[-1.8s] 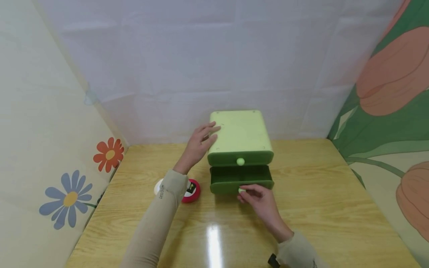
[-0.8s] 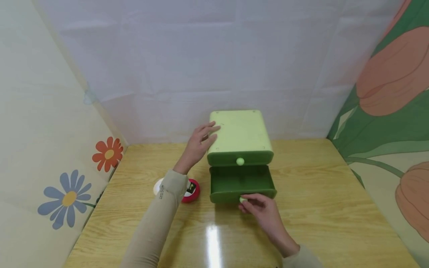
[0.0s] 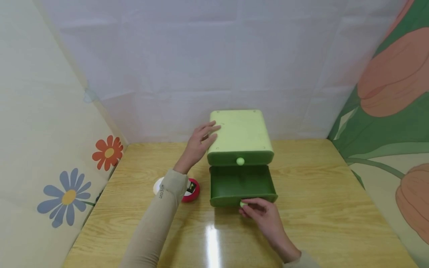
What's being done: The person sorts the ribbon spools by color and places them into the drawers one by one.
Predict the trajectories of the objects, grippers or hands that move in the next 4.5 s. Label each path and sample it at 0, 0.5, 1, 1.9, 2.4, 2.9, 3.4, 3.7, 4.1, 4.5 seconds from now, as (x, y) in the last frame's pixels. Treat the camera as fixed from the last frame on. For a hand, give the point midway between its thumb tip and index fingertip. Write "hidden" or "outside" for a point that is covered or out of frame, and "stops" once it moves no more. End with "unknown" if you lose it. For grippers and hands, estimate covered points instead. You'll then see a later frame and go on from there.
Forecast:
red ribbon spool: (188, 190) (188, 190) (188, 190) (188, 189) (189, 189) (187, 183) (192, 183) (196, 182) (205, 182) (215, 182)
left hand: (212, 130) (211, 130) (197, 137) (184, 189) (186, 189) (184, 185) (188, 184) (193, 183) (203, 183) (211, 183)

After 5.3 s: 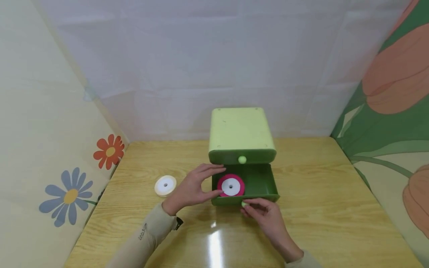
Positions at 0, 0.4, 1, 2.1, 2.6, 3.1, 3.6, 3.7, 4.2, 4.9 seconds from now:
green middle drawer: (245, 186) (245, 186) (245, 186) (245, 186) (244, 185) (244, 183) (243, 180) (243, 180) (242, 177) (242, 174)
left hand: (216, 181) (217, 179) (218, 154) (222, 145) unknown
right hand: (236, 205) (236, 205) (237, 206) (237, 205) (237, 204) (236, 199) (235, 193) (235, 191) (234, 184) (233, 179)

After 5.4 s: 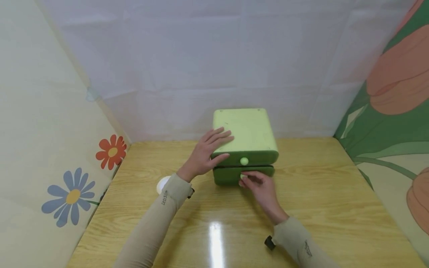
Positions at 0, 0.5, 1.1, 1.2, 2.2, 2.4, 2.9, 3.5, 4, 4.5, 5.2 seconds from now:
right hand: (235, 177) (235, 175) (234, 174) (234, 174) (235, 183) (238, 187) (235, 187) stops

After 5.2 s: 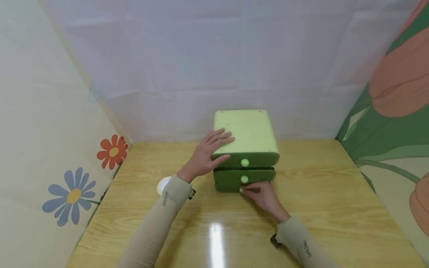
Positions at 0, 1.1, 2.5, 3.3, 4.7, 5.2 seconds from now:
green bottom drawer: (243, 187) (243, 189) (244, 193) (244, 197) stops
right hand: (234, 190) (234, 193) (235, 202) (236, 209) (236, 216) (236, 216)

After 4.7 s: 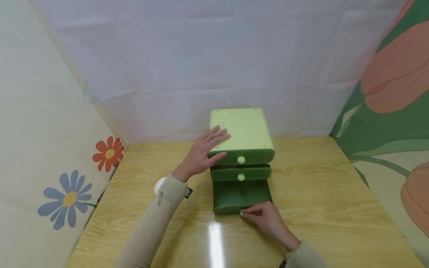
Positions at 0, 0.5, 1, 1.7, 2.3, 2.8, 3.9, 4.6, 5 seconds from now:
cream ribbon spool: (165, 187) (165, 187) (165, 187) (171, 185) (186, 183) (195, 187) (214, 193) (224, 194) (230, 194)
left hand: (220, 144) (191, 145) (169, 182) (170, 184) (185, 181) (194, 185) (213, 193) (222, 195) (224, 197)

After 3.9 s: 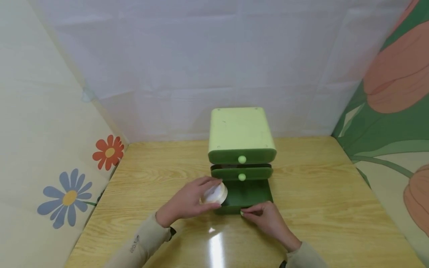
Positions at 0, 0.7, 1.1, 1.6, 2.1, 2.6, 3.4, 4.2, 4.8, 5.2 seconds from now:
green bottom drawer: (243, 197) (243, 197) (243, 197) (243, 197) (243, 197) (243, 197) (243, 197) (242, 194) (241, 190) (241, 189)
cream ribbon spool: (215, 194) (225, 194) (232, 194) (237, 189) stops
left hand: (214, 193) (222, 194) (224, 197) (221, 195) (221, 188) (218, 159) (208, 137) stops
right hand: (233, 214) (234, 214) (234, 214) (234, 214) (234, 214) (234, 214) (234, 213) (234, 207) (233, 199) (232, 195)

